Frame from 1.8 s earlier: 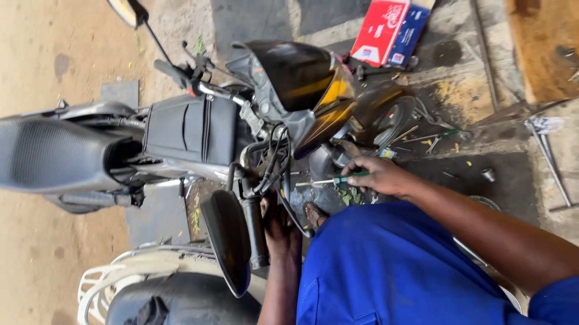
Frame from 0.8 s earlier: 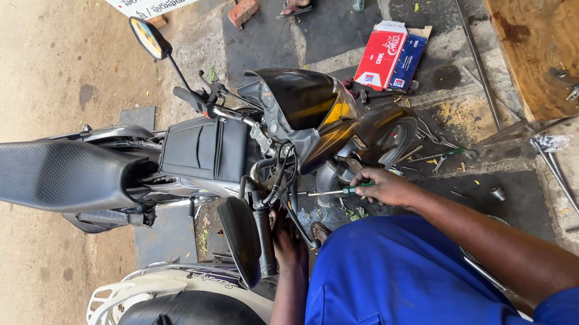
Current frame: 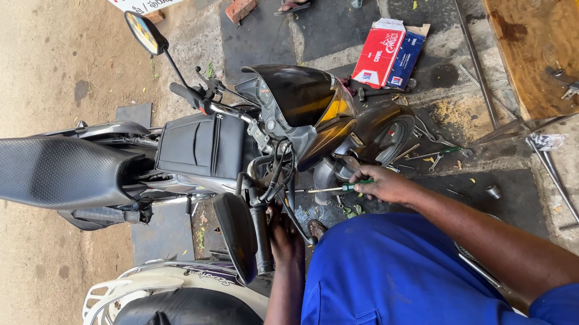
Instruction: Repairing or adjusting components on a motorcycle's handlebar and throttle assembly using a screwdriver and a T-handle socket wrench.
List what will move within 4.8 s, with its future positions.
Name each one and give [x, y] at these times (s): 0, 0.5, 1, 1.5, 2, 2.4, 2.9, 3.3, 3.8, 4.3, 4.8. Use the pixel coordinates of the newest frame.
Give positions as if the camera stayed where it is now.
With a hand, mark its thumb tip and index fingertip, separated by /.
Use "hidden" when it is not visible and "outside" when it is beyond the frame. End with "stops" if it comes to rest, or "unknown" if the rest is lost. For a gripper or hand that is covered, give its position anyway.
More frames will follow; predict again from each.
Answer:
green-handled screwdriver: [342, 188] [341, 189] [341, 189] [340, 187] [340, 187] [341, 188] [342, 188] [343, 187] [339, 189] [341, 176] [363, 178]
left hand: [273, 208]/[272, 206] [272, 210]/[273, 208] [270, 210]/[274, 205] [272, 209]/[276, 203] [269, 210]/[275, 204] [272, 207]/[279, 205] [272, 209]/[273, 203] [270, 210]/[273, 204] [274, 215]/[279, 207] [295, 208]/[306, 207] [343, 200]/[352, 198]

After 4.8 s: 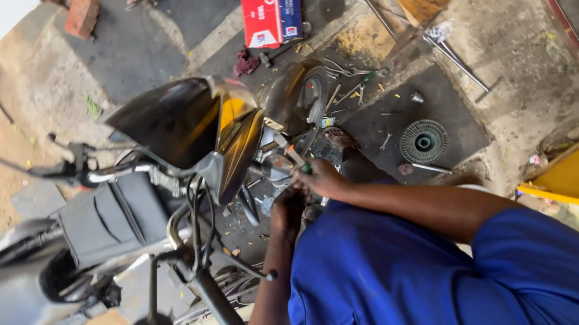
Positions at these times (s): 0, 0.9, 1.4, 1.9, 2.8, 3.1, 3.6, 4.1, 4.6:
green-handled screwdriver: [299, 161] [392, 36] outside [418, 25] hidden hidden hidden hidden hidden
motorcycle handlebar with mirrors: [167, 185] hidden hidden hidden [153, 188] [148, 183] [149, 191] [153, 194] [144, 199]
left hand: [291, 192]/[298, 183] [323, 176]/[318, 175] unknown
right hand: [296, 175]/[294, 175] [396, 35]/[395, 38] outside [423, 5]/[419, 11] [223, 249]/[198, 244] [224, 229]/[200, 219] [228, 197]/[213, 191] [211, 235]/[195, 230] [211, 248]/[198, 236]

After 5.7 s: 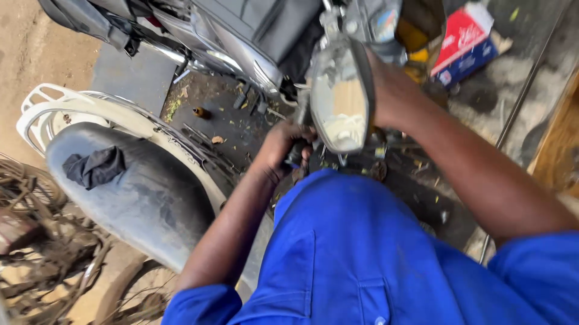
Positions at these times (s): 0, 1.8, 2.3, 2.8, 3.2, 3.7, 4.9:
green-handled screwdriver: hidden [267, 53] [271, 56] [279, 55] [276, 61] [264, 73] [276, 66]
motorcycle handlebar with mirrors: [331, 23] [342, 32] stops
left hand: [310, 132]/[311, 128] [285, 73]/[280, 58] [285, 62]/[284, 58] [290, 60]/[292, 56] [287, 64]/[291, 61] [274, 75]/[277, 69] [283, 67]/[291, 58]
right hand: [340, 105]/[352, 48] [261, 64]/[255, 48] unknown

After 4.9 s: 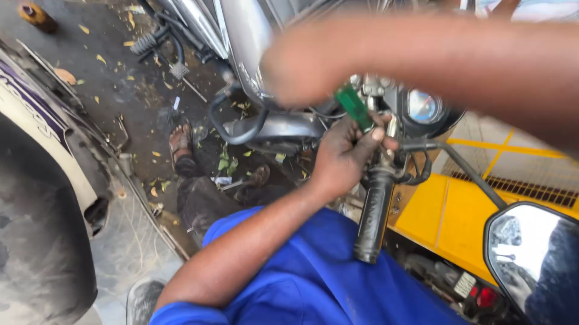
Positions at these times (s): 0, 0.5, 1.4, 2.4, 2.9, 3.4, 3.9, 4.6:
green-handled screwdriver: [358, 112] [347, 109] [343, 123] [333, 127] [334, 127] [292, 157] [368, 194] [321, 144]
motorcycle handlebar with mirrors: [375, 83] [375, 83] [375, 83] [375, 83] [375, 83] [366, 81] [376, 75] [362, 68]
left hand: [381, 127]/[385, 116] [373, 132]/[378, 120] [367, 135]/[355, 139] [358, 143]/[357, 137] [352, 132]/[353, 130] [315, 167]/[304, 176] [386, 216]/[358, 197] [324, 155]/[312, 157]
right hand: [300, 107]/[309, 105] [293, 108]/[307, 102] [319, 121]/[322, 116] [221, 88]/[236, 83] [247, 74]/[249, 66] [420, 194]/[421, 166] [386, 184]/[393, 173] [393, 195]/[392, 185]

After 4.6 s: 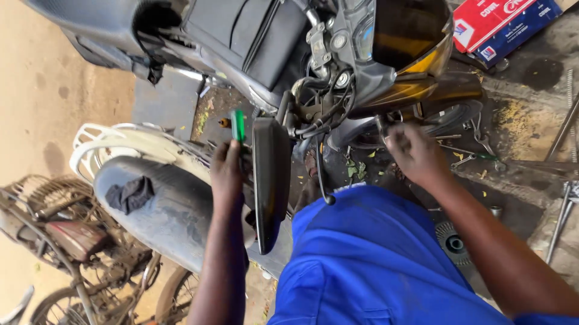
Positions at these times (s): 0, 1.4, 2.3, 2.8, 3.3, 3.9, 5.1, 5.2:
green-handled screwdriver: [238, 134] [254, 31] stops
left hand: [238, 140]/[246, 144] [263, 86]/[266, 79] [274, 114]/[280, 112] [268, 173]/[270, 177] [389, 187]/[382, 177] [444, 143]/[431, 146] [522, 60]/[511, 67] [504, 35]/[494, 40]
right hand: [389, 144]/[391, 134] [442, 265]/[442, 265] [428, 248]/[432, 247] [445, 271]/[443, 271] [557, 238]/[552, 235] outside outside outside

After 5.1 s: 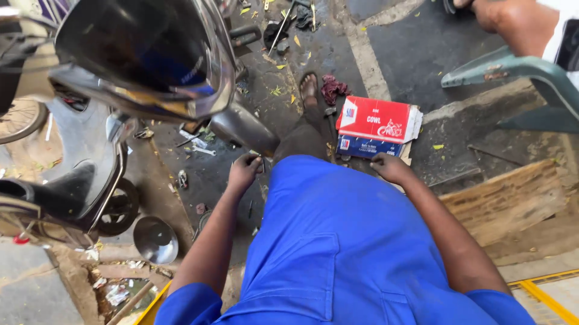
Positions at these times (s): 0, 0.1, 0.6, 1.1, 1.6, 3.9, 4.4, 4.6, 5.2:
T-handle socket wrench: [282, 25] [282, 25] [282, 25] [282, 25] [282, 23] outside outside outside outside
motorcycle handlebar with mirrors: [91, 1] [91, 1] [91, 1] hidden hidden [118, 16] outside outside outside
left hand: [259, 160]/[258, 158] [266, 136]/[267, 134] [271, 23]/[271, 24] [302, 57]/[284, 69] [322, 54]/[298, 63] outside outside outside outside
right hand: [372, 163]/[375, 159] [378, 153]/[382, 149] [413, 57]/[418, 65] outside [293, 14]/[294, 15] outside outside outside outside

